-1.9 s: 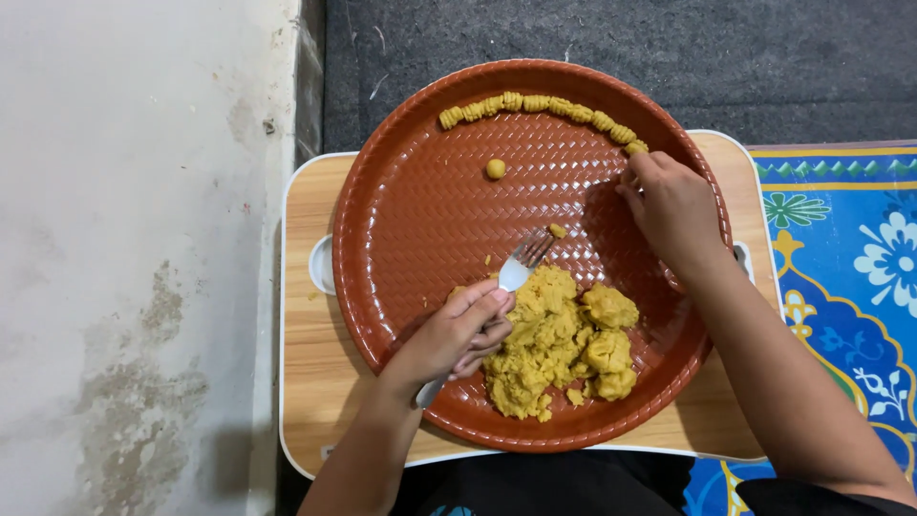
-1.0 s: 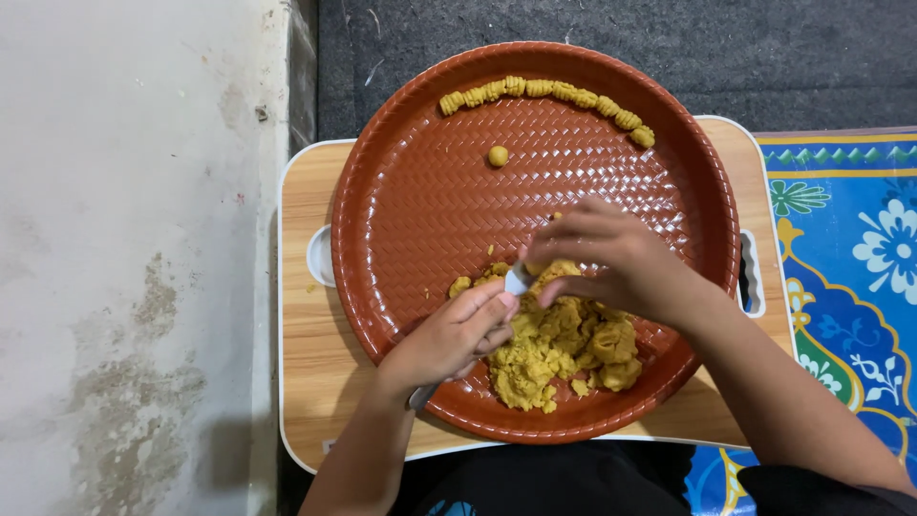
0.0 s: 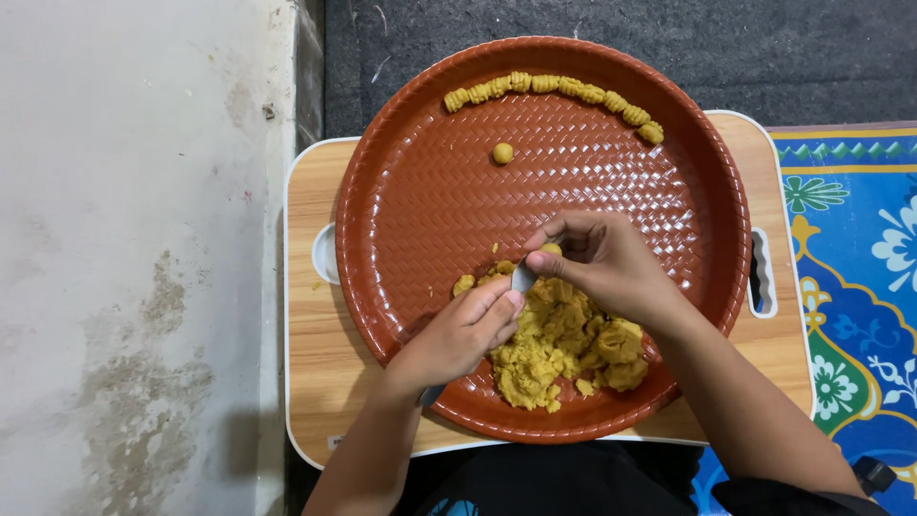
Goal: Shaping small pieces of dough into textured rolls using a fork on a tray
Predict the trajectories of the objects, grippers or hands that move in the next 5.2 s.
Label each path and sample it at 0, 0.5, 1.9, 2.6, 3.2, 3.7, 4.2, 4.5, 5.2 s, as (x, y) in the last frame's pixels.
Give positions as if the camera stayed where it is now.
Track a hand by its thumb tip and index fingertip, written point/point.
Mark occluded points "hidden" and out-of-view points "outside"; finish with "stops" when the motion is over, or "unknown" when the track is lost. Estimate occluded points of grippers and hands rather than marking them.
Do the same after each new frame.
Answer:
small yellow dough piece: (549, 254) (545, 267) (546, 263) (555, 272) (556, 261) (554, 262) (555, 279) (556, 275) (551, 265)
left hand: (522, 296)/(523, 319) (514, 300)/(513, 327) (526, 299)/(527, 325) (520, 306)/(515, 334) (524, 305)/(515, 332) (515, 304)/(514, 327) (520, 309)/(513, 335) (519, 307)/(512, 335) (519, 301)/(524, 324)
right hand: (531, 267)/(526, 252) (544, 295)/(528, 265) (543, 266)/(524, 254) (557, 284)/(533, 263) (552, 264)/(529, 239) (560, 272)/(532, 224) (553, 306)/(531, 269) (557, 300)/(538, 262) (564, 268)/(555, 242)

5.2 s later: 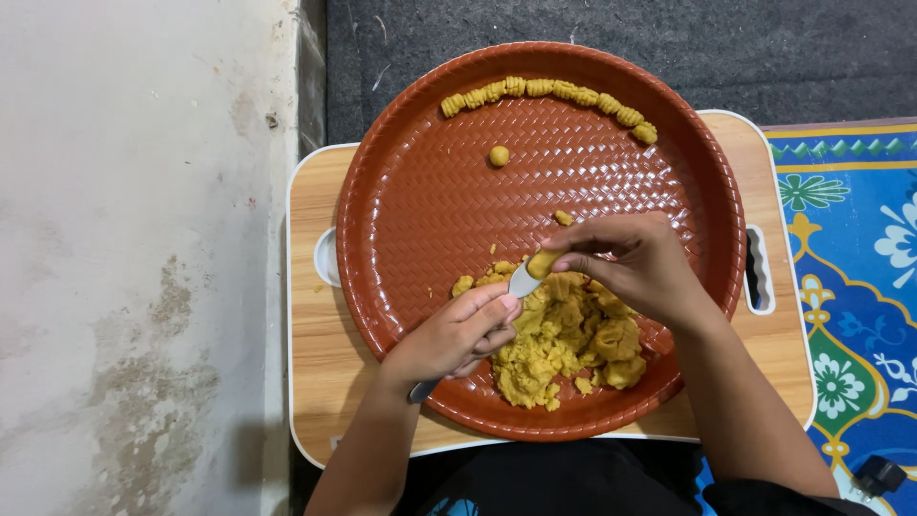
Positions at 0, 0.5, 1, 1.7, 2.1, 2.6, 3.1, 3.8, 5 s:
small yellow dough piece: (545, 262) (547, 248) (553, 245) (551, 252) (548, 252) (538, 240) (537, 241) (546, 234) (548, 233)
right hand: (557, 265)/(548, 240) (546, 258)/(548, 202) (533, 261)/(539, 219) (546, 244)/(539, 241) (556, 238)/(540, 242) (525, 350)/(502, 266) (537, 332)/(515, 250) (546, 325)/(527, 237) (545, 258)/(537, 231)

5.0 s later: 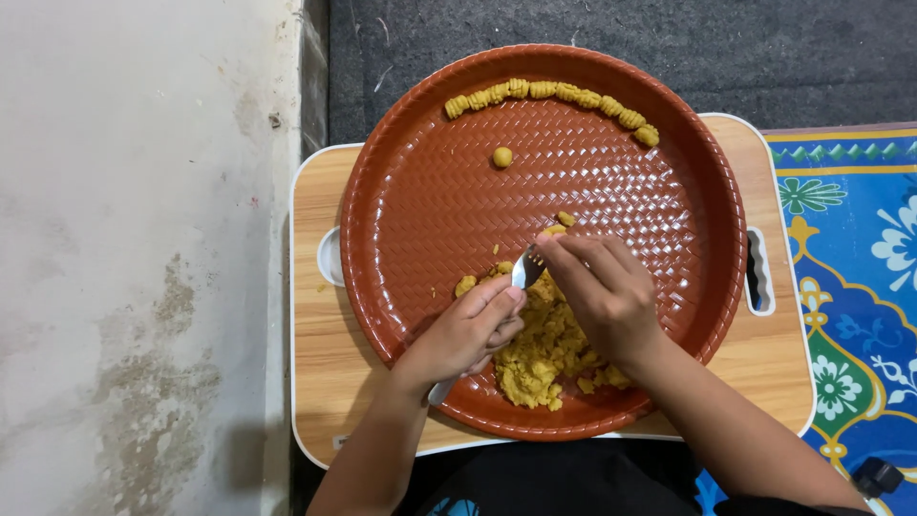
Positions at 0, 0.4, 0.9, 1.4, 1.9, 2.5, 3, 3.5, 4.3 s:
metal fork: (500, 302) (503, 310) (501, 317) (500, 315) (507, 301) (494, 252) (456, 268) (449, 328) (450, 406)
small yellow dough piece: (553, 232) (557, 239) (557, 249) (557, 247) (580, 224) (691, 105) (733, 62) (724, 106) (858, 81)
left hand: (516, 288)/(522, 314) (519, 288)/(522, 316) (515, 288)/(525, 314) (515, 289)/(528, 310) (517, 289)/(530, 308) (492, 290)/(480, 317) (443, 309)/(435, 315) (447, 338)/(422, 316) (329, 268)/(300, 262)
right hand: (550, 258)/(543, 231) (548, 249)/(554, 231) (548, 251)/(565, 227) (550, 245)/(569, 221) (557, 235)/(570, 228) (623, 198)/(610, 205) (664, 155)/(675, 134) (658, 156)/(688, 145) (750, 252)/(791, 244)

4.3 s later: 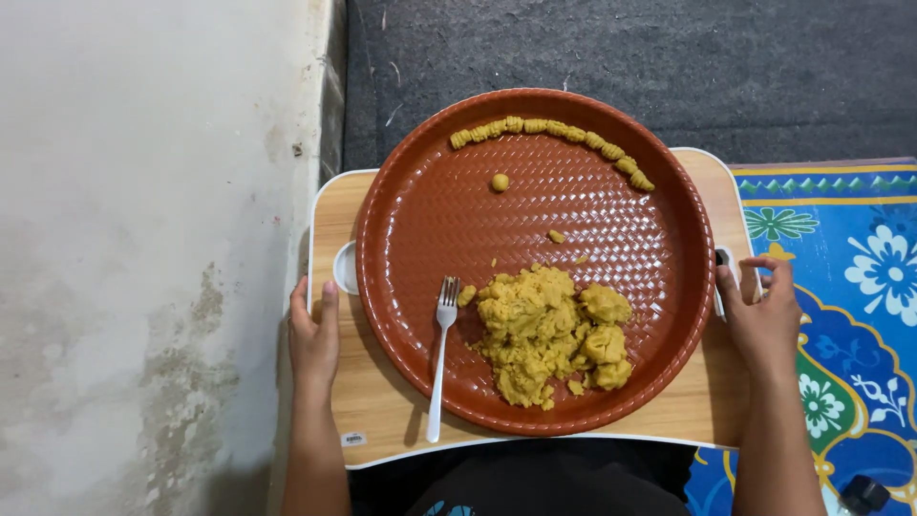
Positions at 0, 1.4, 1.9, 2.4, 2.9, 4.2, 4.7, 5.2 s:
metal fork: (441, 351) (441, 351) (441, 351) (441, 351) (441, 351) (368, 351) (326, 337) (425, 332)
wooden lap table with white rim: (534, 305) (622, 297) (619, 322) (577, 329) (542, 304) (527, 307) stops
round brown tray: (534, 262) (620, 253) (607, 278) (572, 290) (541, 261) (525, 264) stops
left hand: (331, 284)/(304, 279) (314, 306)/(311, 281) (348, 316)/(335, 299) (353, 331)/(345, 313) (331, 309)/(322, 290) (434, 347)/(424, 358) (409, 329)/(412, 339) (484, 321)/(489, 325)

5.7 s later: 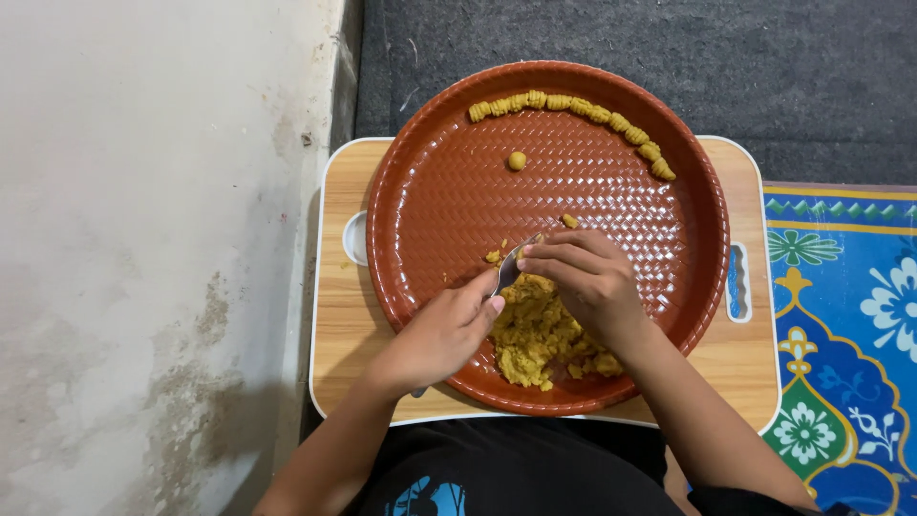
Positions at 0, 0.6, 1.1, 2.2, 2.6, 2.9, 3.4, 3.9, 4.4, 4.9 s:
metal fork: (486, 301) (494, 287) (508, 286) (506, 296) (513, 294) (511, 298) (521, 293) (529, 326) (520, 325) (488, 299)
small yellow dough piece: hidden (540, 256) (561, 252) (556, 262) (566, 258) (564, 267) (572, 255) (579, 270) (563, 267) (538, 248)
left hand: (500, 300)/(510, 285) (513, 301)/(511, 312) (519, 303)/(514, 317) (512, 310)/(533, 319) (518, 310)/(523, 330) (513, 314)/(504, 336) (517, 306)/(525, 311) (523, 313)/(526, 317) (519, 306)/(512, 325) (506, 297)/(506, 319)
right hand: (547, 267)/(526, 258) (544, 278)/(524, 253) (533, 278)/(529, 259) (554, 260)/(533, 248) (547, 274)/(542, 238) (544, 299)/(531, 264) (556, 283)/(535, 241) (540, 279)/(535, 267) (556, 287)/(567, 249) (528, 323)/(516, 264)

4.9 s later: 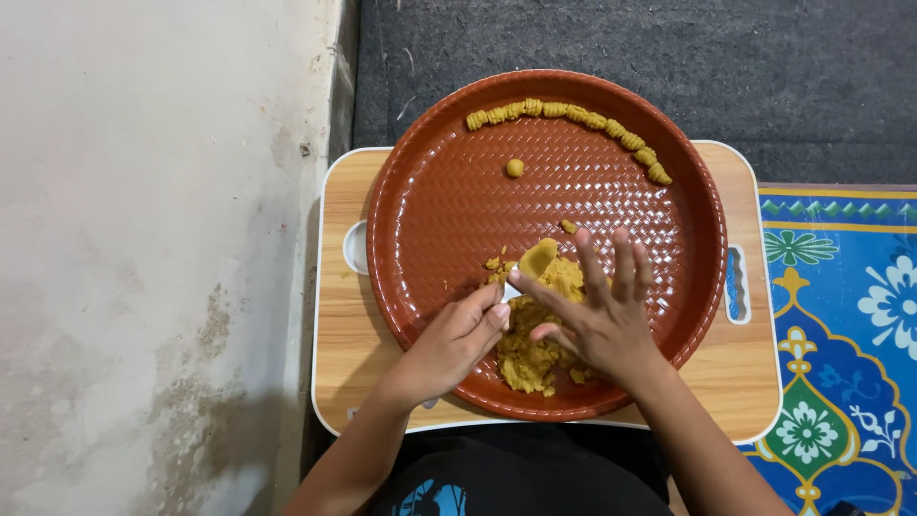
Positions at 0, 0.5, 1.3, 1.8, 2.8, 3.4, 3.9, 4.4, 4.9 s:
right hand: (529, 329)/(516, 270) (525, 335)/(508, 268) (528, 341)/(512, 265) (538, 339)/(518, 264) (545, 271)/(550, 247) (523, 279)/(530, 264) (525, 278)/(538, 250) (525, 277)/(537, 249) (530, 275)/(545, 248)

